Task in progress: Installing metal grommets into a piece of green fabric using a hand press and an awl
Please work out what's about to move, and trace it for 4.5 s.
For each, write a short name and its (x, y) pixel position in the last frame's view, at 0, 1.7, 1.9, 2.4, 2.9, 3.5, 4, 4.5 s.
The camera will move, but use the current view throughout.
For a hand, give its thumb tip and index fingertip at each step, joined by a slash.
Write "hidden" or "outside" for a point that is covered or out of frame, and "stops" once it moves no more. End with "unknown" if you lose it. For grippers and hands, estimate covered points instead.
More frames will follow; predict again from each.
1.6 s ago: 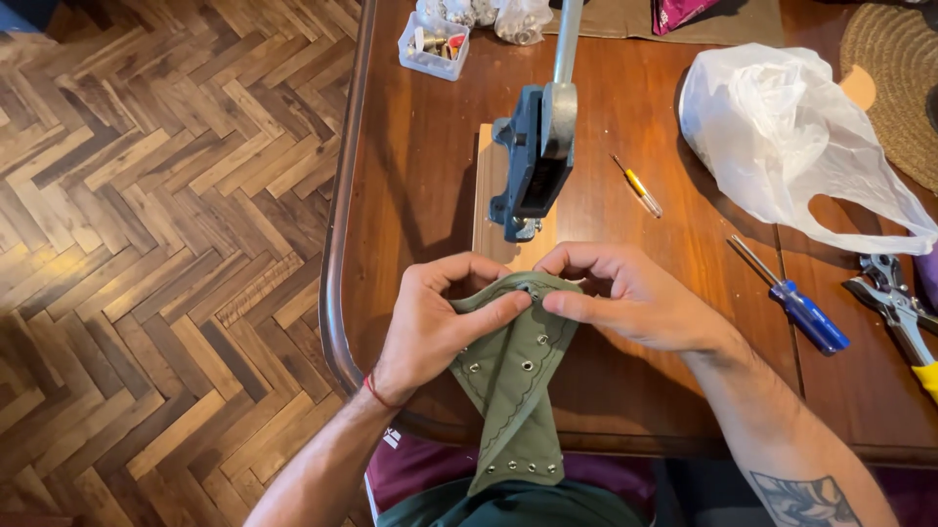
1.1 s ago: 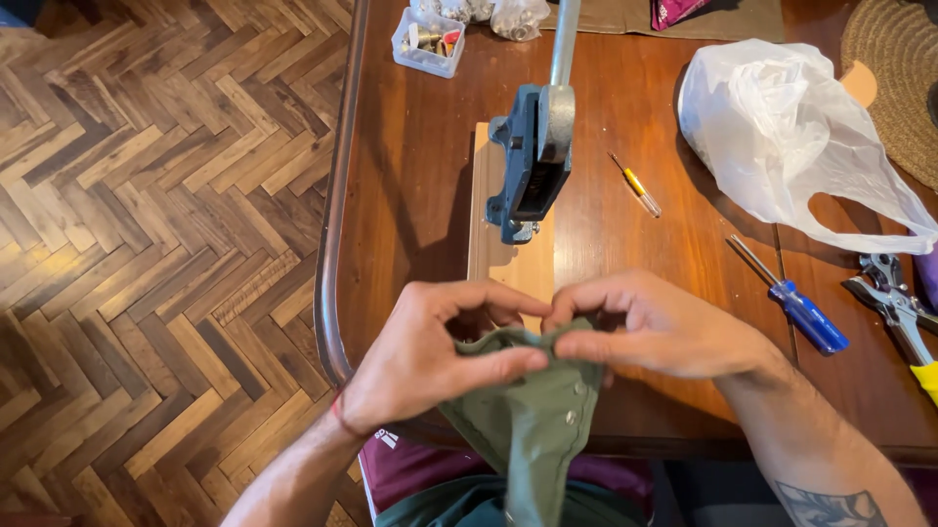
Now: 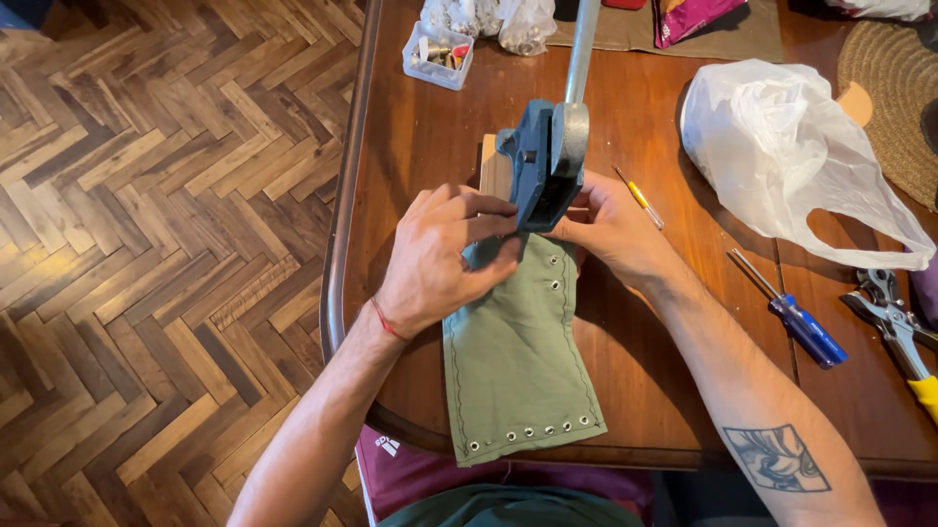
green fabric piece with grommets: (516, 351) (529, 328) (531, 320) (536, 350) (577, 398) (682, 387) (642, 352) (648, 321)
small yellow-handled awl: (639, 196) (639, 196) (639, 196) (639, 196) (639, 196) (639, 196) (641, 192) (755, 292)
hand press lever with blue grip: (582, 47) (555, 326) (618, 149) outside (577, 21) stops
left hand: (525, 240)/(518, 232) (528, 238)/(524, 214) (531, 247)/(513, 189) (517, 276)/(516, 243) (587, 376)/(607, 314) (644, 500)/(647, 488) (601, 475)/(582, 436) (627, 443)/(606, 393)
right hand: (524, 222)/(544, 207) outside (904, 200)/(836, 101) (619, 3)/outside (648, 350)/(653, 323) outside/(780, 500) (633, 203)/(650, 197) (725, 295)/(742, 281)

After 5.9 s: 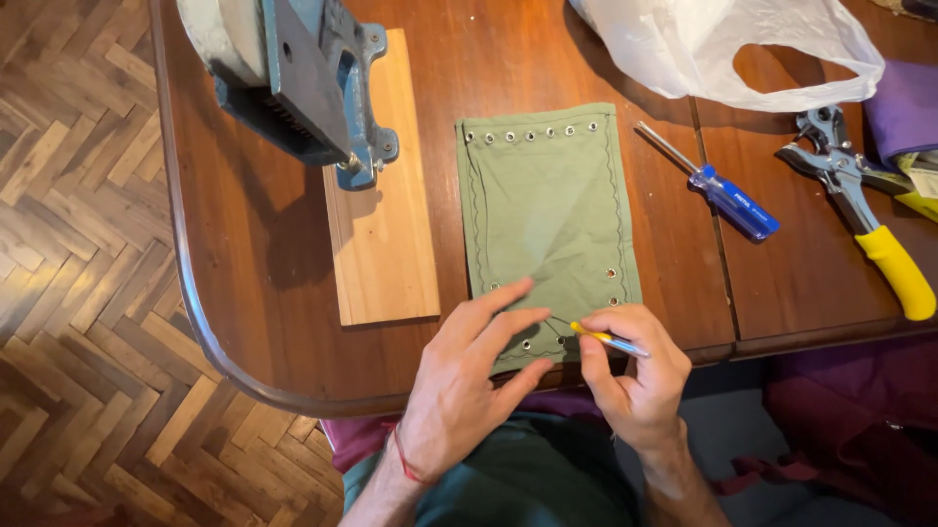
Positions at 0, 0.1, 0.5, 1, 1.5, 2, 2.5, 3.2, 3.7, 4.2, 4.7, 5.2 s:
green fabric piece with grommets: (545, 234) (545, 234) (545, 234) (549, 223) (551, 243) (528, 282) (530, 283) (523, 287) (529, 288) (530, 288) (529, 290) (537, 291)
small yellow-handled awl: (598, 335) (598, 333) (594, 339) (583, 339) (593, 362) (576, 402) (553, 385) (631, 417) (630, 421) (615, 414) (608, 415) (608, 418)
left hand: (548, 356)/(541, 311) (557, 350)/(551, 307) (545, 327)/(551, 276) (542, 327)/(531, 241) (526, 404)/(462, 338) (539, 378)/(533, 365) (537, 381)/(530, 366) (550, 405)/(538, 372) (572, 404)/(524, 350) (561, 393)/(527, 352) (563, 395)/(526, 352) (572, 393)/(544, 348)
right hand: (588, 333)/(589, 325) (590, 332)/(590, 325) (582, 337)/(585, 329) (571, 336)/(573, 328) (586, 365)/(587, 353) (567, 406)/(570, 393) (554, 396)/(560, 383) (627, 427)/(620, 399) (622, 426)/(622, 405) (602, 411)/(601, 394) (596, 409)/(591, 394) (602, 425)/(603, 412)

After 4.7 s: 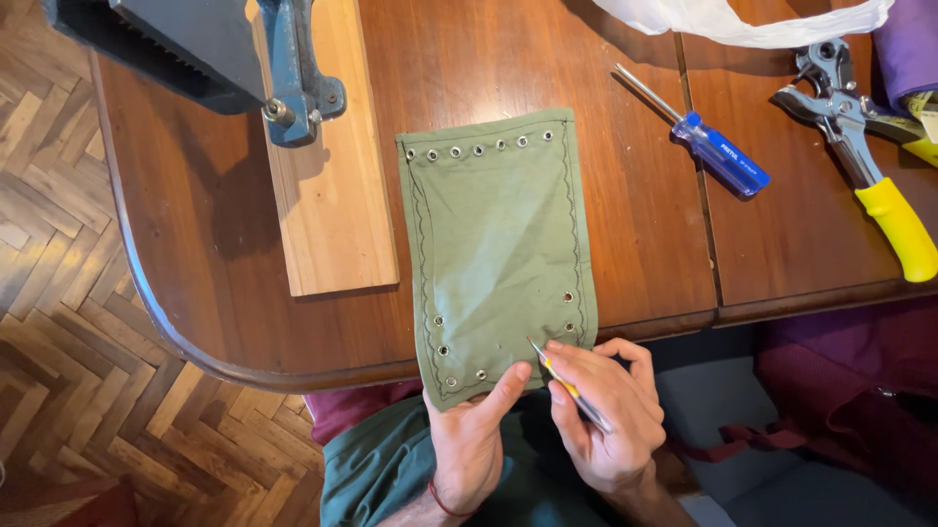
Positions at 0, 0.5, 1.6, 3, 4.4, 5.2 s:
green fabric piece with grommets: (497, 255) (504, 255) (504, 264) (504, 266) (513, 271) (528, 267)
small yellow-handled awl: (569, 385) (568, 389) (557, 384) (564, 399) (538, 381) (550, 417)
left hand: (528, 365)/(491, 319) (536, 362)/(510, 315) (529, 370)/(506, 328) (502, 380)/(484, 332) (516, 369)/(489, 320) (496, 369)/(502, 367)
right hand: (556, 379)/(552, 363) (562, 396)/(563, 381) (547, 385)/(560, 373) (553, 399)/(554, 382) (538, 398)/(544, 382) (536, 409)/(541, 393)

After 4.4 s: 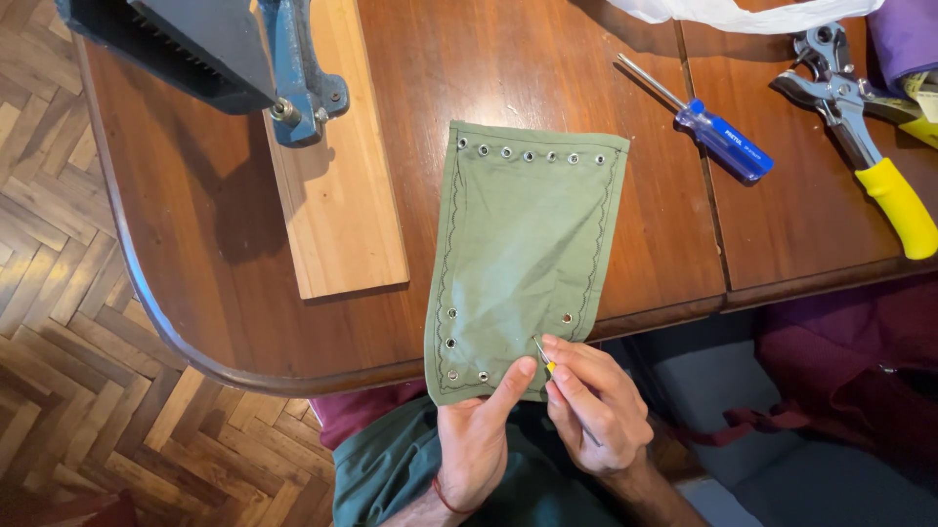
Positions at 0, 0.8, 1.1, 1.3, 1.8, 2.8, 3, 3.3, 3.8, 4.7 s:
green fabric piece with grommets: (520, 263) (534, 259) (538, 258) (537, 261) (543, 257) (517, 270) (490, 268) (481, 266) (479, 263) (458, 280)
small yellow-handled awl: (554, 372) (570, 406) (565, 398) (553, 388) (540, 364) outside outside outside stops
left hand: (528, 361)/(497, 314) (507, 362)/(512, 360) (508, 363)/(514, 356) (517, 363)/(515, 349) (521, 359)/(521, 341) (453, 358)/(460, 373) (434, 350)/(430, 333) (410, 351)/(393, 311) (403, 375)/(361, 308) (398, 405)/(382, 324)
right hand: (553, 389)/(559, 372) (553, 400)/(557, 383) (547, 392)/(552, 376) (544, 391)/(547, 374) (544, 383)/(547, 370) outside outside outside unknown

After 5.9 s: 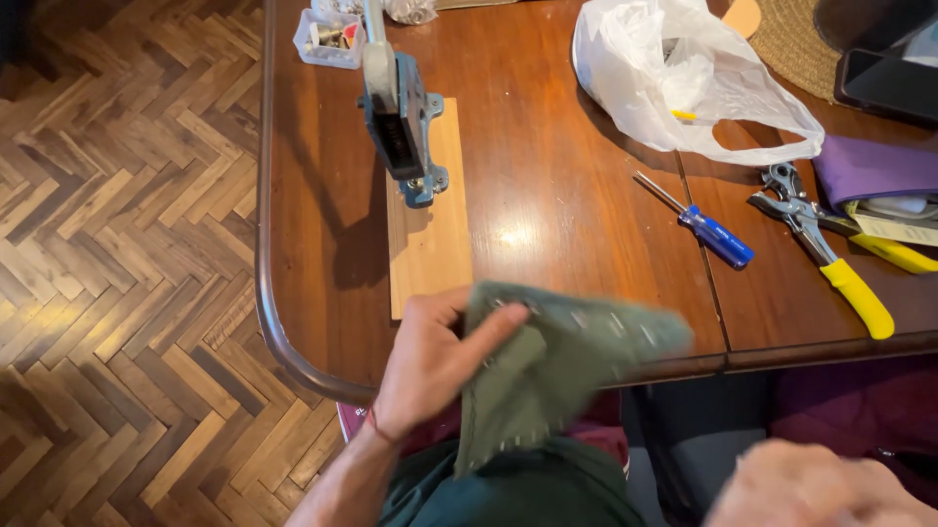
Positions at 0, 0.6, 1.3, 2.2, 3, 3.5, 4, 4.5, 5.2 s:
green fabric piece with grommets: (550, 359) (494, 323) (511, 336) (474, 413) (448, 405) (447, 403) (494, 384) (434, 405) (426, 265)
left hand: (525, 320)/(524, 324) (470, 297)/(487, 299) (513, 364)/(507, 345) (448, 454)/(491, 458) (462, 436)/(463, 445) (451, 425)/(458, 434) (470, 390)/(480, 394) (414, 426)/(423, 387) (390, 178)/(372, 194)

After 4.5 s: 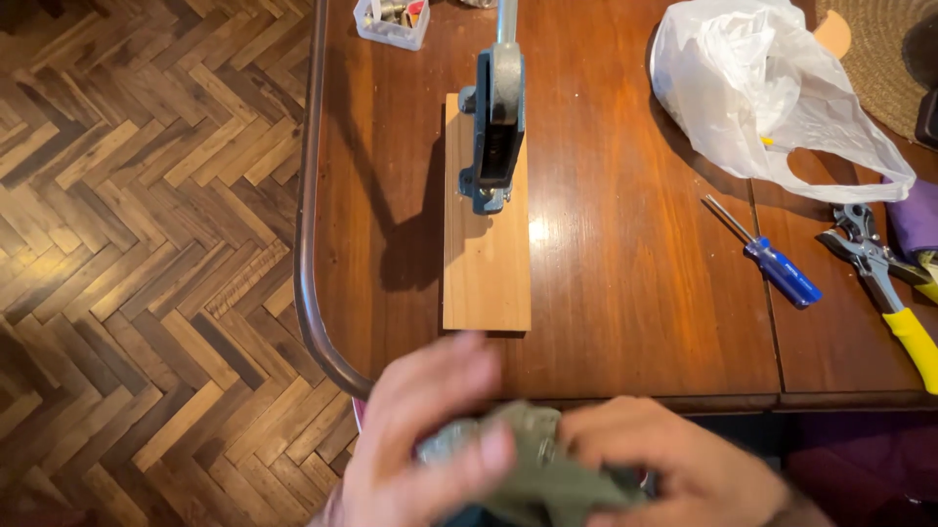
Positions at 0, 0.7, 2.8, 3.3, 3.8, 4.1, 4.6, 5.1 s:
green fabric piece with grommets: (535, 465) (489, 285) (481, 280) (477, 291) (484, 293) (482, 293) (459, 362) (588, 435)
hand press lever with blue grip: (507, 21) (507, 21) hidden (531, 279) outside outside stops
left hand: (525, 496)/(541, 455) (459, 187)/(438, 201) (501, 201)/(478, 170) (500, 222)/(475, 192) (502, 214)/(477, 178) (504, 229)/(474, 141) (452, 331)/(461, 253) (545, 458)/(561, 439)
right hand: (594, 513)/(603, 503) (493, 192)/(485, 186) unknown

